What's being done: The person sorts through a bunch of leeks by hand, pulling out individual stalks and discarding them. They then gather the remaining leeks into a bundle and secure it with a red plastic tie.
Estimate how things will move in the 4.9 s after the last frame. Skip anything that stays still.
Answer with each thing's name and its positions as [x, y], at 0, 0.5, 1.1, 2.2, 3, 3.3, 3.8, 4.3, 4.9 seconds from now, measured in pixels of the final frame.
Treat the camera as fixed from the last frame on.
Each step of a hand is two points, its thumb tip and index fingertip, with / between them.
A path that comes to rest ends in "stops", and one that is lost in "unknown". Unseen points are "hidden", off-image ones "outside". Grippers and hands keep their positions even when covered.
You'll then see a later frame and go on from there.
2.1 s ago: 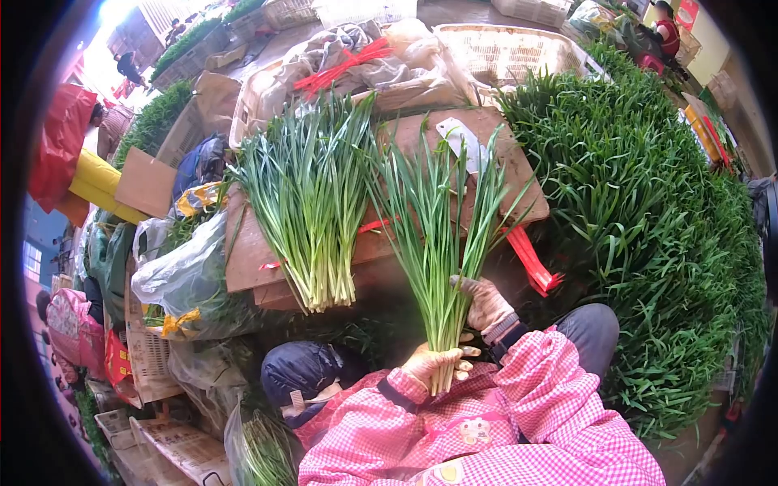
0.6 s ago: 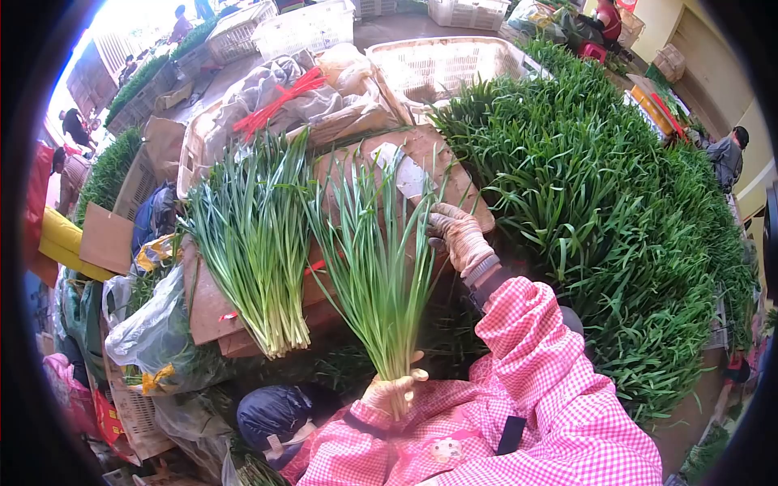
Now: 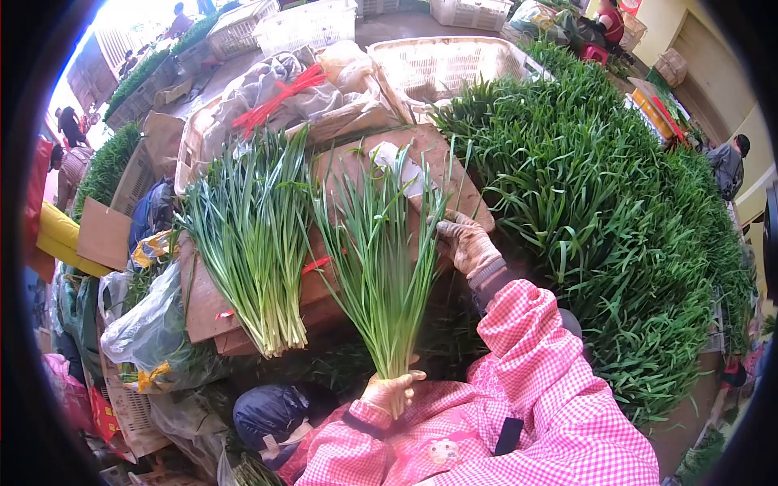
bunch of green leeks: [383, 277] [385, 277] [386, 278] [333, 317] [262, 459] [257, 456] [257, 455] [263, 456] [263, 459]
left hand: [412, 378]/[414, 358] [399, 373]/[417, 361] [399, 373]/[417, 363] [316, 474]/[342, 436] outside outside outside outside outside
right hand: [440, 223]/[436, 211] [437, 226]/[442, 217] [458, 203]/[460, 198] [417, 217]/[406, 210] [339, 388]/[326, 377] [306, 444]/[291, 442] [329, 379]/[319, 370] [324, 392]/[329, 386] [301, 444]/[298, 435]

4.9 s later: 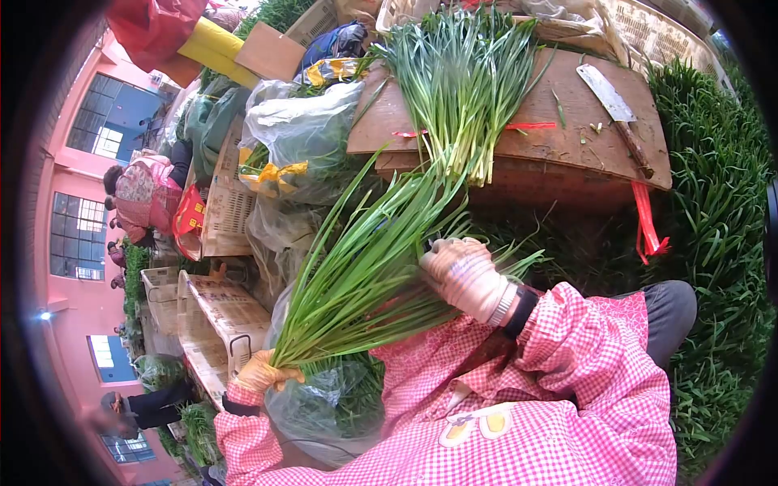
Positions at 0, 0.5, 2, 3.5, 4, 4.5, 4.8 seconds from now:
bunch of green leeks: [362, 282] [378, 283] [380, 284] [375, 314] [335, 310] outside outside
left hand: [299, 374]/[302, 361] [306, 377]/[309, 361] [303, 386]/[310, 370] [247, 333]/[253, 311] [197, 317]/[203, 289] outside [454, 45]/[454, 46]
right hand: [430, 275]/[433, 264] [581, 212]/[582, 217] [542, 217]/[540, 214] [539, 239]/[539, 235] [452, 406]/[438, 399] [500, 345]/[487, 343] [514, 305]/[503, 299]

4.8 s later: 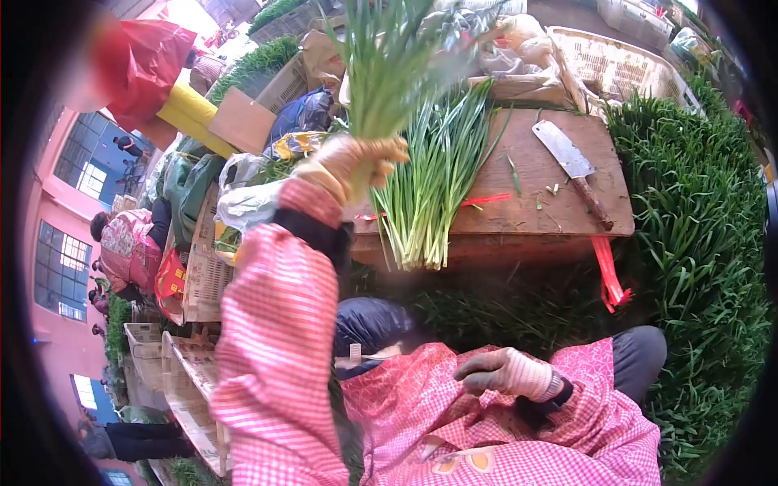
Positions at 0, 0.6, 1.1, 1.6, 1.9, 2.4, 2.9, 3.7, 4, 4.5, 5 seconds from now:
bunch of green leeks: [387, 67] [398, 162] [389, 162] [390, 162] [391, 164] [388, 162] [389, 164] [392, 166] [394, 167] [396, 172] [398, 175]
left hand: [397, 148]/[399, 145] [392, 203]/[411, 205] [381, 202]/[403, 202] [384, 202]/[406, 203] [386, 204]/[407, 204] [378, 200]/[400, 199] [381, 202]/[401, 202] [394, 205]/[404, 205] [398, 204]/[408, 204] [400, 218]/[415, 223] [400, 223]/[390, 238]
right hand: [469, 381]/[460, 375] [444, 193]/[446, 183] [421, 199]/[426, 191] [436, 211]/[438, 204] [438, 189]/[444, 182] [408, 278]/[408, 269] [391, 275]/[393, 269] [402, 302]/[399, 297] [397, 284]/[391, 280] [411, 269]/[411, 268] [368, 297]/[357, 283]

